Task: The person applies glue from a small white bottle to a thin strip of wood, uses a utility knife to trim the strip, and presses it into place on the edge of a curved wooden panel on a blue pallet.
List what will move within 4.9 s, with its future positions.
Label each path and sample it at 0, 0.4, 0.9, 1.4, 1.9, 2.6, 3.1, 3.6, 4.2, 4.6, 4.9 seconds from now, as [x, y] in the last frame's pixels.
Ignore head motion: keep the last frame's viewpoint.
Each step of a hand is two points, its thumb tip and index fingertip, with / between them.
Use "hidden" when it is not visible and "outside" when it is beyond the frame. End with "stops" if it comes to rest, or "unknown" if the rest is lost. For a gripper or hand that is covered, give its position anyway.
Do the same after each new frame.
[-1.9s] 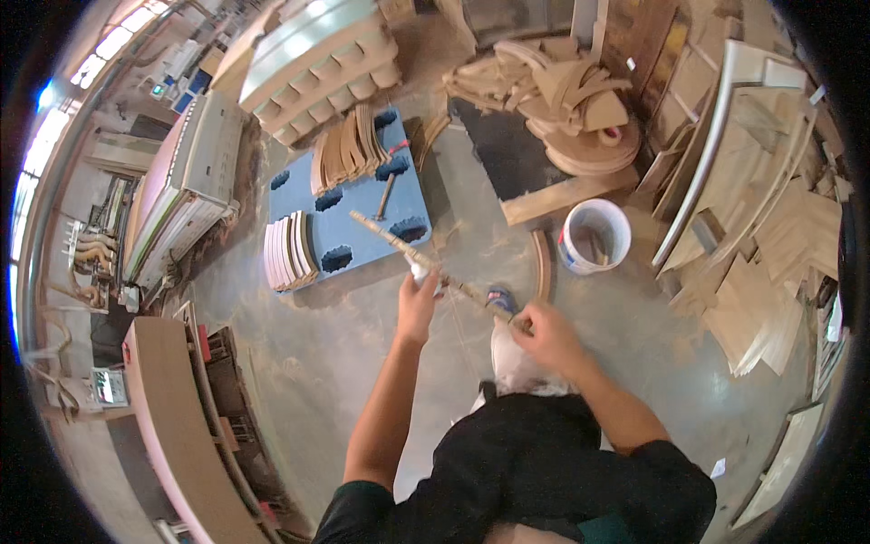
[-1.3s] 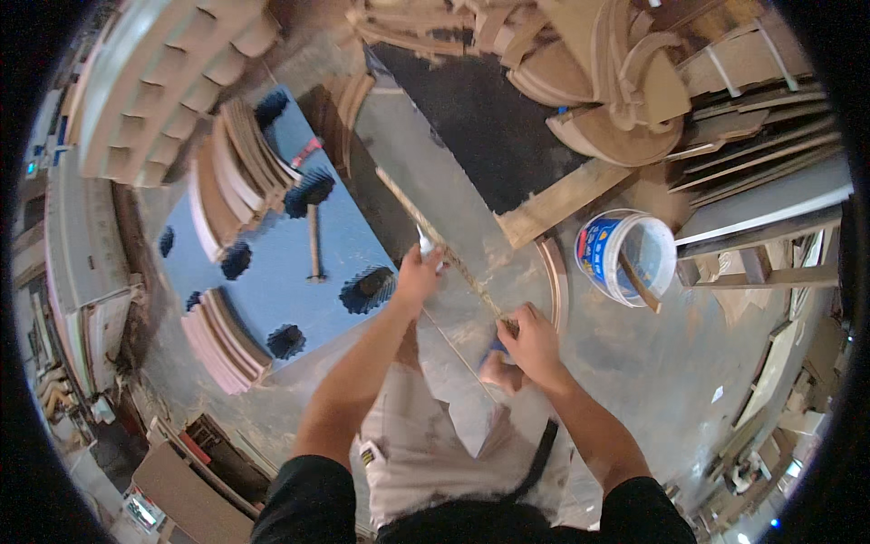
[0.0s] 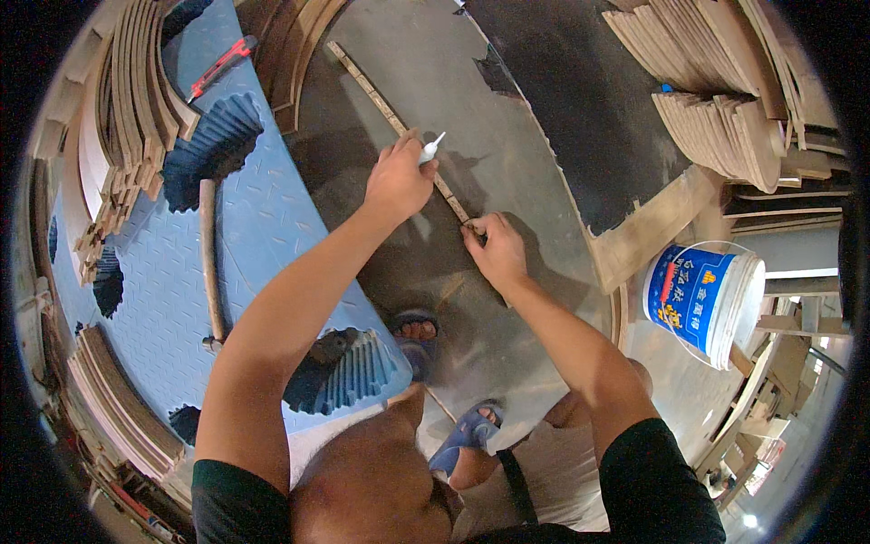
long thin wood strip: [402, 131] [415, 144] [411, 139] [412, 140] [413, 143] [412, 145] [436, 191] stops
small white glue bottle: [428, 152] [439, 163] [443, 164] [444, 166] [443, 169] [445, 169] [429, 128] [262, 190] [277, 190] [265, 182] [243, 191]
red and black utility knife: [222, 65] [222, 65] [222, 65] [222, 65] [222, 65] [222, 65] [222, 65] [222, 65] [228, 67] [338, 113] [385, 204]
left hand: [430, 160]/[417, 144] [440, 176]/[427, 168] [434, 178]/[429, 158] [445, 182]/[435, 166] [443, 182]/[435, 169] [444, 181]/[434, 167] [449, 131]/[426, 141] [275, 175]/[266, 177] [287, 178]/[271, 176] [280, 171]/[266, 174] [253, 176]/[247, 184]
right hand: [466, 230]/[476, 224] [462, 236]/[479, 215] [478, 257]/[494, 236] [479, 250]/[485, 242] [471, 250]/[482, 244] [469, 248]/[484, 242] [458, 216]/[466, 204] [344, 144]/[328, 131] [249, 68]/[246, 49] [340, 144]/[366, 146] [374, 235]/[377, 237]

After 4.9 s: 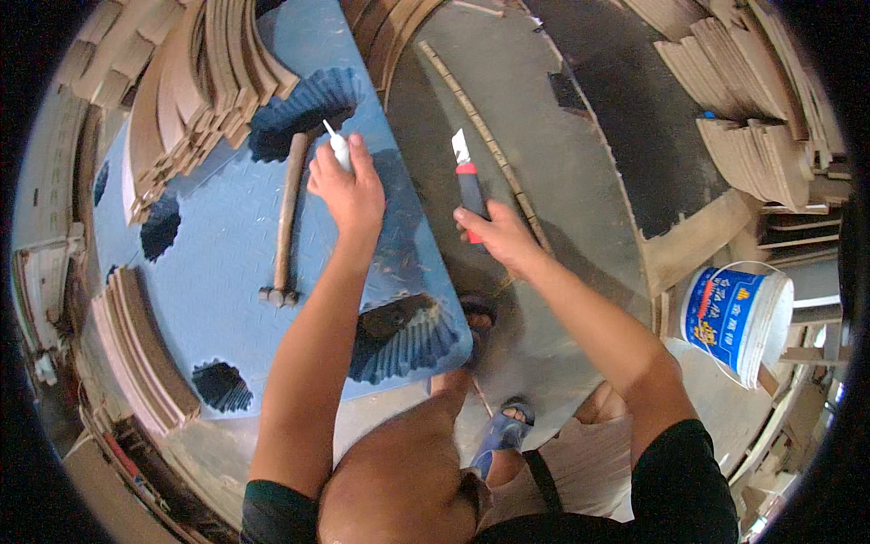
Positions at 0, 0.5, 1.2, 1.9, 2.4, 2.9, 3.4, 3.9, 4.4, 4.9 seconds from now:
small white glue bottle: [340, 150] [172, 139] [333, 210] [427, 314] [431, 313] [434, 319] stops
red and black utility knife: [469, 188] [345, 252] [538, 226] [475, 308] [479, 303] stops
left hand: [354, 137]/[343, 146] [155, 122]/[171, 106] [313, 196]/[335, 182] [427, 301]/[438, 300] [434, 304]/[439, 310] stops
right hand: [455, 214]/[455, 218] [379, 252]/[363, 231] [531, 241]/[532, 227] [482, 325]/[483, 288] [483, 318]/[487, 285] stops

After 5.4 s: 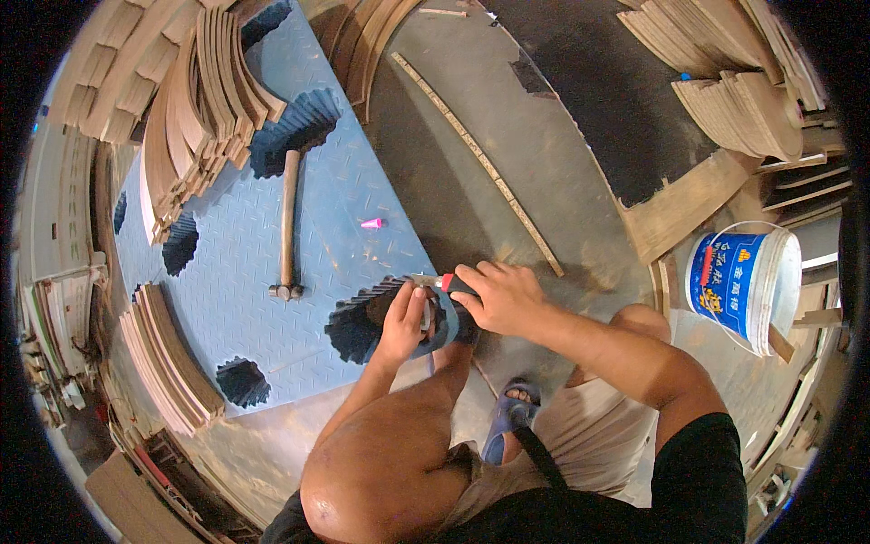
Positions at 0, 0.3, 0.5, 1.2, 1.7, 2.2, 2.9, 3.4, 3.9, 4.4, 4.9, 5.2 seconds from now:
small white glue bottle: [426, 309] [424, 307] [418, 310] [417, 304] [420, 307] [422, 308] [418, 290] [420, 287] stops

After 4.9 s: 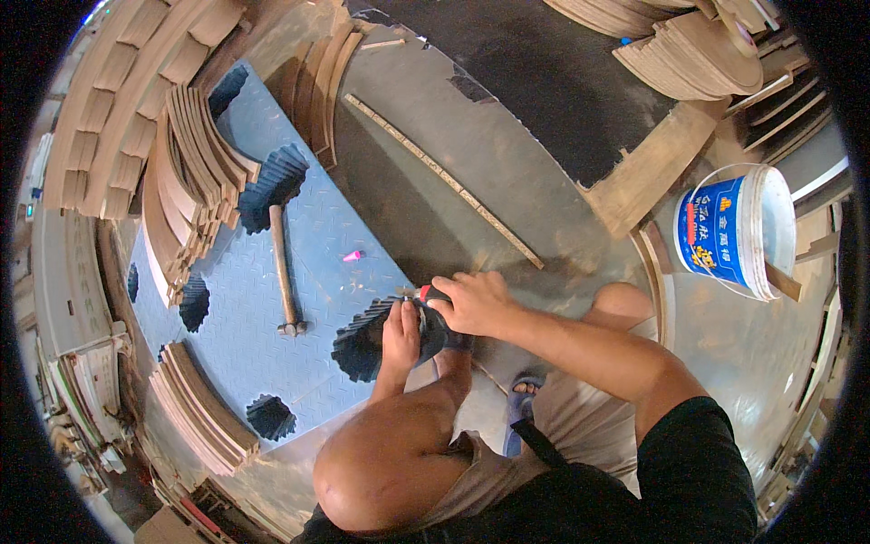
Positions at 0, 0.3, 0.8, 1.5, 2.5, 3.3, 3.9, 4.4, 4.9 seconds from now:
small white glue bottle: [408, 302] [406, 300] [410, 302] [409, 305] [413, 304] [412, 312] [443, 269] [475, 211] [522, 190]
red and black utility knife: [432, 292] [437, 291] [436, 292] [430, 293] [437, 293] [466, 273] [594, 151] [599, 158] [599, 158]
left hand: [408, 302]/[414, 313] [409, 300]/[415, 312] [409, 300]/[416, 315] [411, 305]/[419, 319] [412, 304]/[417, 319] [418, 311]/[421, 312] [443, 266]/[451, 260] [481, 217]/[480, 211] [520, 208]/[515, 182]
right hand: [434, 303]/[439, 283] [438, 301]/[442, 280] [434, 300]/[444, 285] [426, 303]/[438, 291] [434, 303]/[445, 291] [472, 285]/[476, 267] [594, 166]/[607, 151] [492, 239]/[478, 186] [509, 201]/[507, 177]

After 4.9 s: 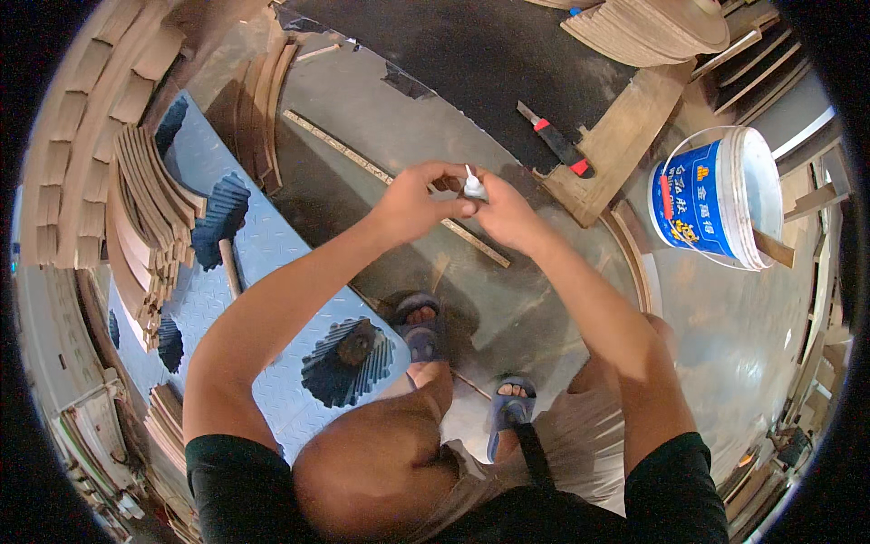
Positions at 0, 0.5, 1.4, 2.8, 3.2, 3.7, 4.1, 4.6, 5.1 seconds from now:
long thin wood strip: [383, 175] [393, 180] [385, 178] [394, 188] [396, 190] [394, 187] stops
small white glue bottle: [473, 188] [501, 207] stops
left hand: [473, 208]/[465, 179] [417, 215]/[426, 189] [417, 208]/[421, 198] [434, 220]/[439, 213] [435, 221]/[439, 214] [425, 217]/[430, 206] [423, 217]/[430, 208] [421, 212]/[429, 198] [418, 214]/[424, 204]
right hand: [461, 200]/[458, 174] [487, 210]/[490, 196] [491, 228]/[513, 209] [459, 241]/[447, 220] [461, 239]/[448, 218] [460, 239]/[447, 219] [452, 233]/[450, 225] [455, 235]/[458, 214] [466, 237]/[467, 225]

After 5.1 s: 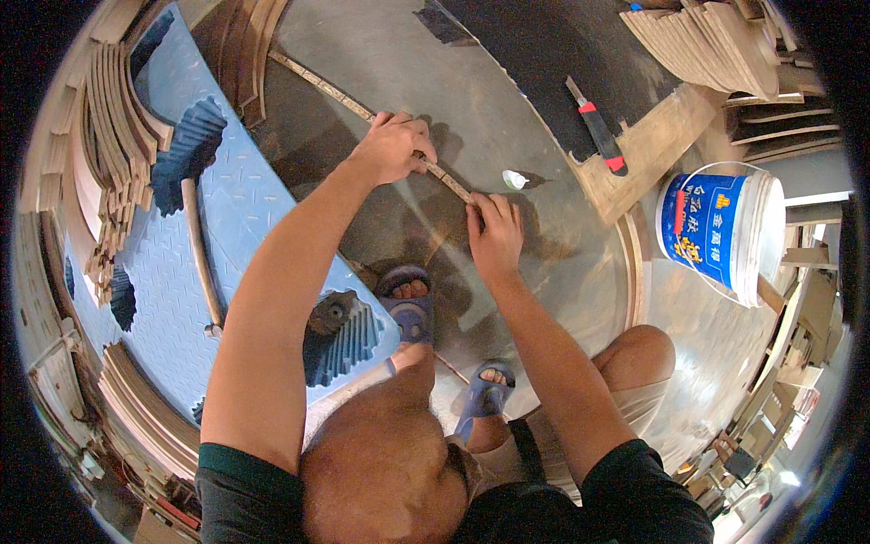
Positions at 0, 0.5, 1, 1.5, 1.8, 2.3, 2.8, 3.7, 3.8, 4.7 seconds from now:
long thin wood strip: [396, 135] [400, 137] [398, 135] [398, 138] [401, 136] [402, 133] [421, 168] [411, 150] [405, 151] [410, 146]
left hand: [419, 173]/[427, 162] [422, 169]/[429, 162] [420, 171]/[426, 159] [420, 170]/[425, 161] [422, 172]/[428, 161] [422, 163]/[424, 156] [397, 160]/[401, 150] [409, 161]/[411, 152] [413, 164]/[418, 156] [422, 166]/[428, 158]
right hand: [470, 209]/[475, 195] [471, 209]/[475, 195] [474, 213]/[461, 188] [473, 221]/[454, 185] [476, 222]/[458, 185] [465, 219]/[457, 190] [509, 223]/[535, 206] [497, 180]/[509, 166] [501, 180]/[510, 169] [508, 197]/[513, 185]

